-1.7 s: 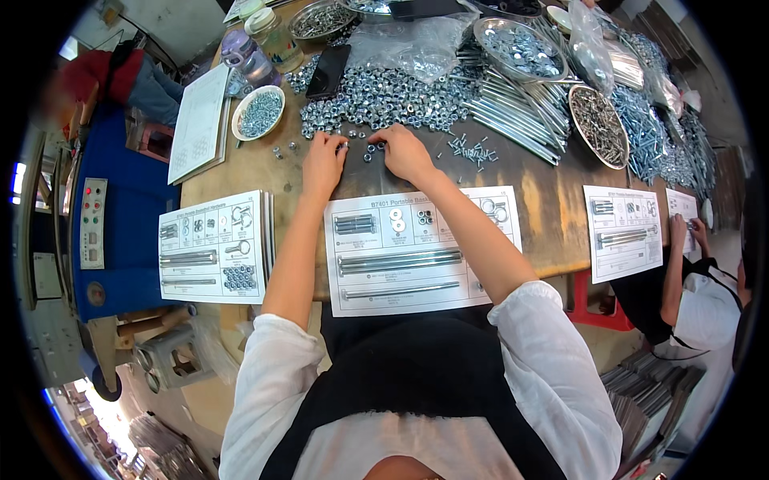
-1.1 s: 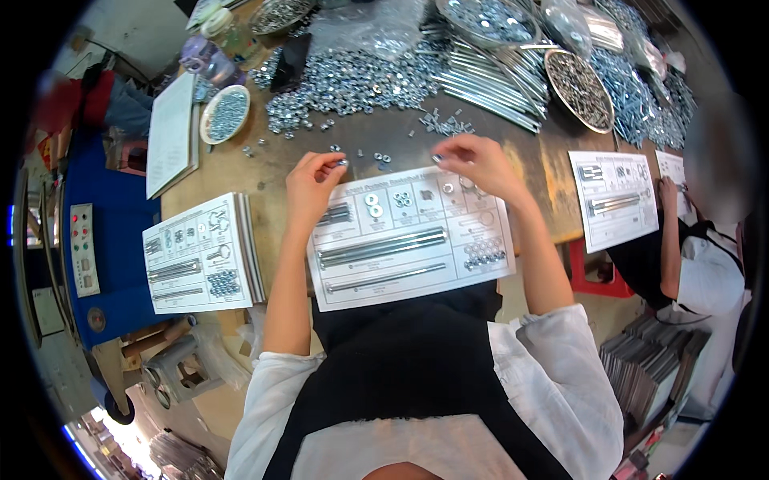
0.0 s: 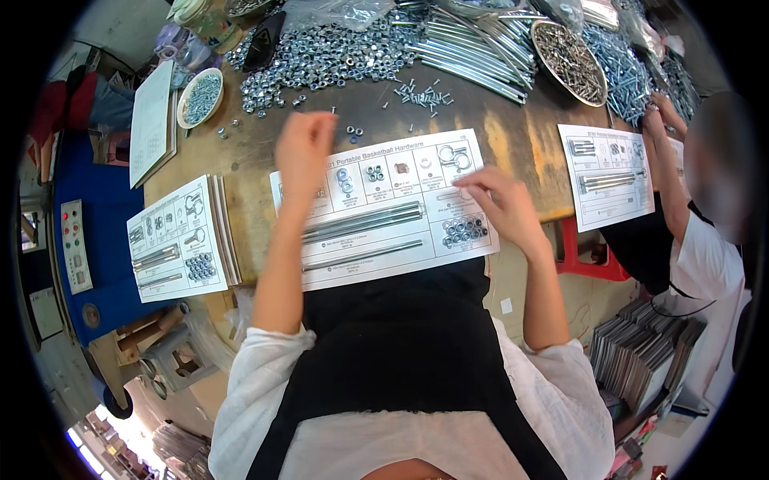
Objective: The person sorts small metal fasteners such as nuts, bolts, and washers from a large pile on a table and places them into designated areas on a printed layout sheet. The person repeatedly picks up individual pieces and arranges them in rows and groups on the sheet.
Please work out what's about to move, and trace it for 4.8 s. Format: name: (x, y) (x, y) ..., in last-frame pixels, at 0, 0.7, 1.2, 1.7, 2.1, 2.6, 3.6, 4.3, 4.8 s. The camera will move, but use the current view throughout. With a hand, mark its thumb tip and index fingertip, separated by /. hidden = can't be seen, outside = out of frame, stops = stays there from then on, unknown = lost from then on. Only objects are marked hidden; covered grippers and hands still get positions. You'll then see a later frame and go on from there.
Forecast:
pinch of steel nuts: hidden hidden (292, 103) (275, 131) (303, 130) (448, 204) (456, 216) (450, 218) (450, 218)
pinch of steel nuts: hidden (336, 81) (346, 88) (346, 98) (353, 98) (470, 200) (472, 214) stops
left hand: (332, 125)/(329, 119) (281, 118)/(269, 117) (298, 106)/(287, 102) (286, 133)/(281, 119) (309, 133)/(309, 123) (452, 211)/(456, 198) (445, 229)/(461, 200) (424, 219)/(434, 190) (353, 230)/(360, 217)
right hand: (470, 189)/(460, 182) (334, 88)/(336, 76) (349, 97)/(348, 83) (346, 106)/(345, 96) (353, 105)/(353, 94) (475, 208)/(471, 193) (479, 211)/(474, 206) (561, 80)/(560, 77) (545, 68)/(539, 71)

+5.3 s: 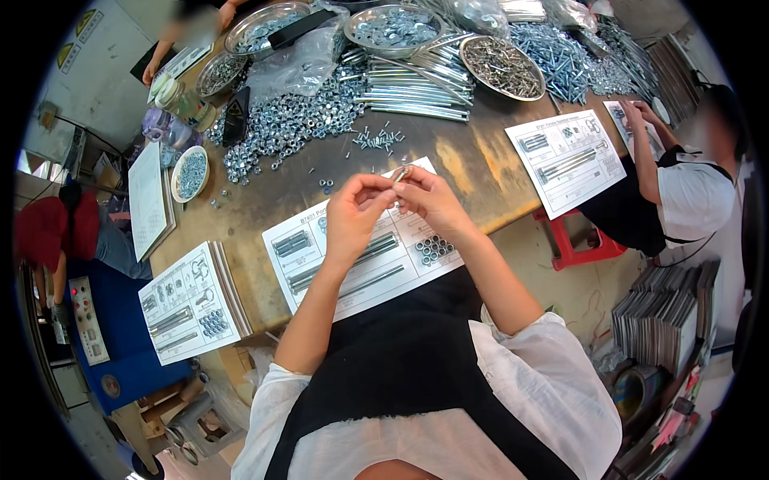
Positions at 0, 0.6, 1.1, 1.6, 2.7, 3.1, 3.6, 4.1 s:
metal pin with ring: (398, 178) (427, 216) (415, 214) stops
few small screws: hidden hidden (385, 152) (372, 204) (382, 191) (372, 205) (362, 202) (362, 202)
left hand: (391, 193)/(389, 184) (414, 227)/(415, 220) (374, 168)/(362, 169) (367, 206)/(361, 204) (374, 214)/(368, 211) (357, 208)/(351, 208) (294, 253)/(292, 253) (282, 268)/(279, 270)
right hand: (396, 186)/(392, 185) (438, 214)/(447, 213) (396, 155)/(394, 152) (382, 203)/(383, 201) (386, 191)/(386, 184) (381, 215)/(382, 212) (397, 190)/(399, 186) (374, 212)/(371, 209)

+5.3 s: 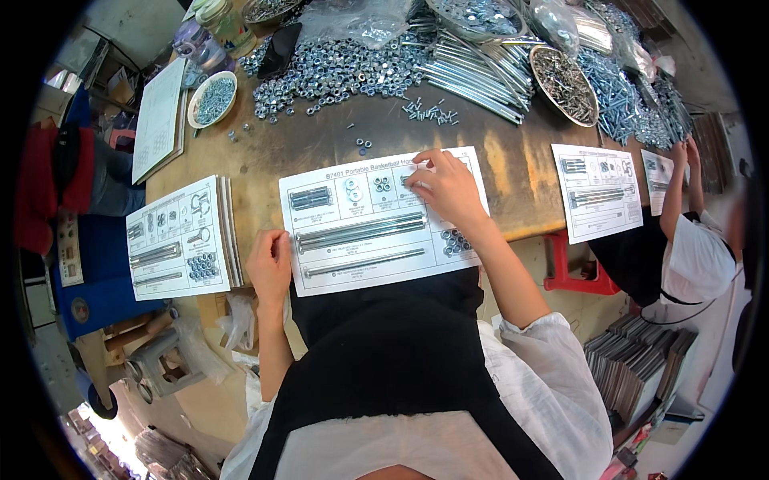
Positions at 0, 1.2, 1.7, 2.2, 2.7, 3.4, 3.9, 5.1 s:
printed hardware layout sheet: (386, 221) (388, 219) (372, 207) (224, 213) (187, 241) (192, 237) (201, 230) (170, 241)
printed hardware layout sheet: (598, 192) (598, 192) (598, 192) (598, 192) (598, 192) (598, 192) (598, 192) (571, 198)
left hand: (285, 236)/(281, 236) (299, 281)/(291, 255) (280, 288)/(270, 253) (161, 287)/(153, 259) (133, 287)/(129, 265) (137, 284)/(133, 264) (135, 289)/(128, 277) (452, 255)/(464, 250)
right hand: (417, 187)/(415, 185) (492, 187)/(492, 186) (493, 167)/(483, 161) (303, 157)/(297, 153) (223, 217)/(223, 212) (227, 210)/(228, 206) (241, 203)/(238, 201) (574, 233)/(576, 228)

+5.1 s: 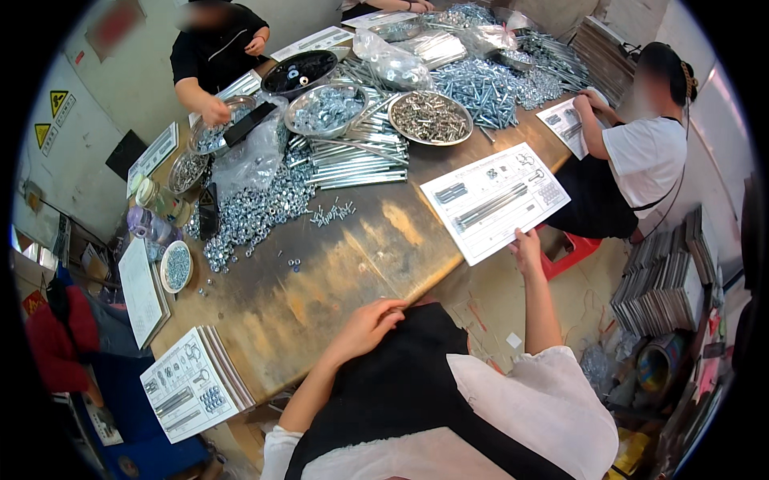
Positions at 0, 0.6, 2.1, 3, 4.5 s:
printed hardware layout sheet: (495, 202) (400, 277) (332, 312) (339, 310) (339, 310)
long steel bolt: hidden hidden (337, 190) (338, 345) (328, 352)
left hand: (396, 314)/(405, 305) (351, 354)/(371, 359) (291, 380)/(295, 372) (312, 371)/(308, 356) (260, 254)/(249, 239)
right hand: (515, 228)/(515, 222) (412, 325)/(407, 315) (342, 227)/(343, 225) (374, 328)/(368, 320) (298, 266)/(296, 264)

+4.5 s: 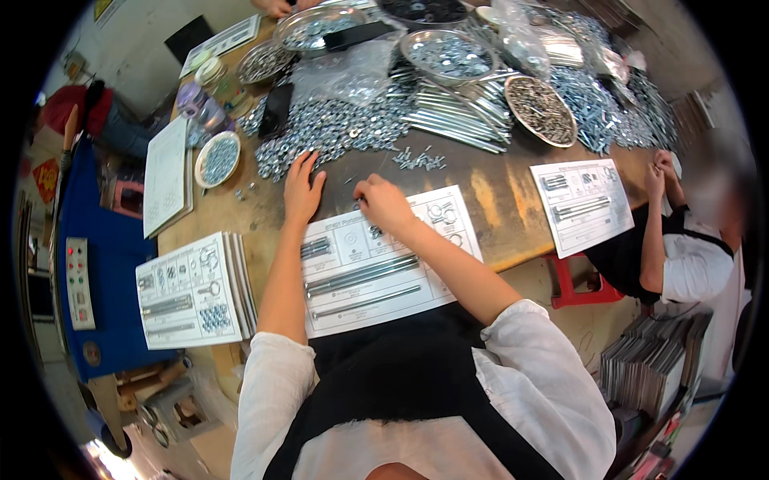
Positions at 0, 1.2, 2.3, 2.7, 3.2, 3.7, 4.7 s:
pinch of steel nuts: hidden hidden (344, 164) (363, 182) (369, 184) (371, 186) (467, 272)
pinch of steel nuts: hidden hidden hidden hidden (337, 191) (346, 198) (367, 203)
left hand: (322, 173)/(315, 154) (323, 163)/(315, 144) (321, 173)/(326, 157) (349, 193)/(347, 192) (338, 195)/(338, 186) (350, 205)/(352, 195) (366, 210)/(367, 197)
right hand: (361, 200)/(359, 197) (515, 133)/(512, 125) (346, 172)/(343, 159) (360, 189)/(362, 178) (368, 191)/(367, 181) (370, 193)/(369, 184) (467, 278)/(467, 267)

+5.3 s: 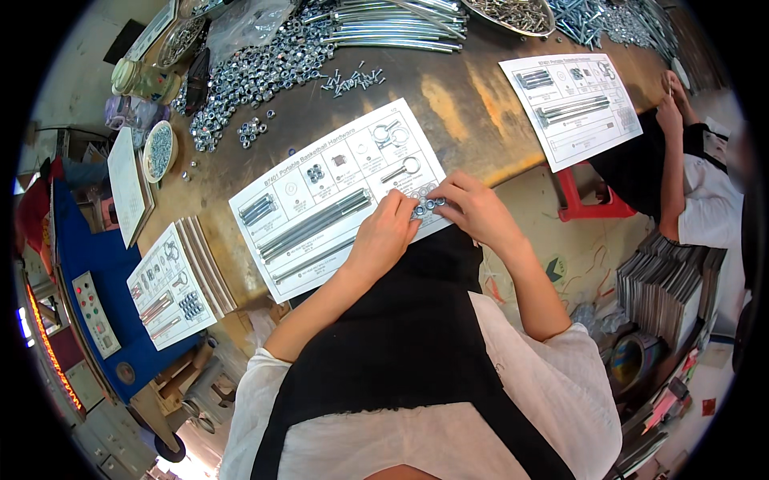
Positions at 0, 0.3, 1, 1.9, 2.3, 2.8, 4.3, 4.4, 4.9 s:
pinch of steel nuts: hidden hidden hidden hidden hidden (247, 128) (256, 157) (247, 144) (251, 160)
pinch of steel nuts: hidden hidden hidden hidden hidden (269, 113) (306, 126) stops
left hand: (419, 224)/(417, 206) (414, 225)/(411, 209) (422, 224)/(414, 207) (258, 152)/(259, 151) (262, 198)/(266, 195) (247, 131)/(242, 119) (255, 152)/(250, 152) (250, 145)/(245, 142) (256, 161)/(249, 155)
right hand: (440, 210)/(437, 197) (439, 212)/(434, 200) (442, 211)/(435, 198) (431, 224)/(412, 194) (434, 220)/(424, 199) (289, 131)/(274, 118) (309, 135)/(305, 122) stops

